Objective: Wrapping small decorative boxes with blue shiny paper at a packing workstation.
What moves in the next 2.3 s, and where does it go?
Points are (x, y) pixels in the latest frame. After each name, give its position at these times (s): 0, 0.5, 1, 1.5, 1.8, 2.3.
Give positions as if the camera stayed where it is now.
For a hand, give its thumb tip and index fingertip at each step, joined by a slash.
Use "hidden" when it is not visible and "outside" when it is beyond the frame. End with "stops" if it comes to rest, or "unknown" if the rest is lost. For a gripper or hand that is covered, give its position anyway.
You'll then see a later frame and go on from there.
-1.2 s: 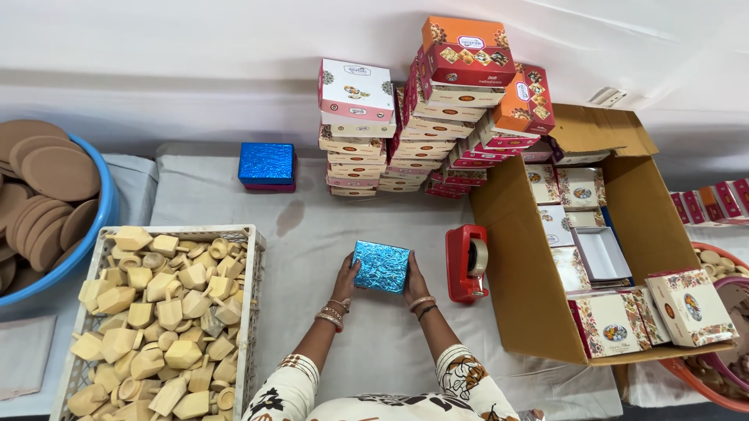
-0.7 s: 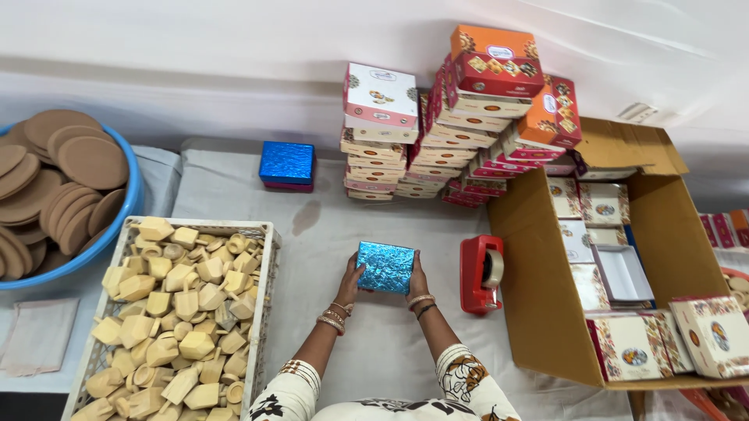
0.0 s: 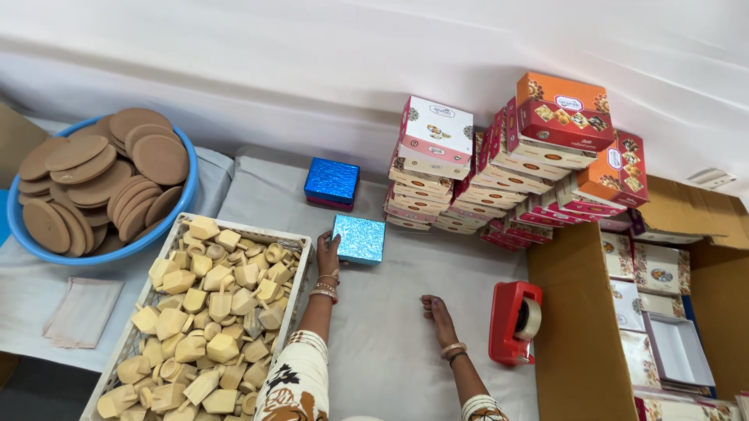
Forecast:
light blue foil-wrapped box: (358, 240) (352, 232) (348, 208) (335, 164) (335, 168) (334, 177)
left hand: (339, 234)/(334, 230) (332, 218)/(324, 216) (327, 207)/(316, 206) (319, 161)/(307, 165) (321, 165)/(306, 166) (311, 167)/(314, 171)
right hand: (436, 298)/(422, 297) (435, 298)/(423, 298) (433, 297)/(421, 297) (435, 295)/(423, 295) (436, 296)/(425, 295) (384, 255)/(381, 245)

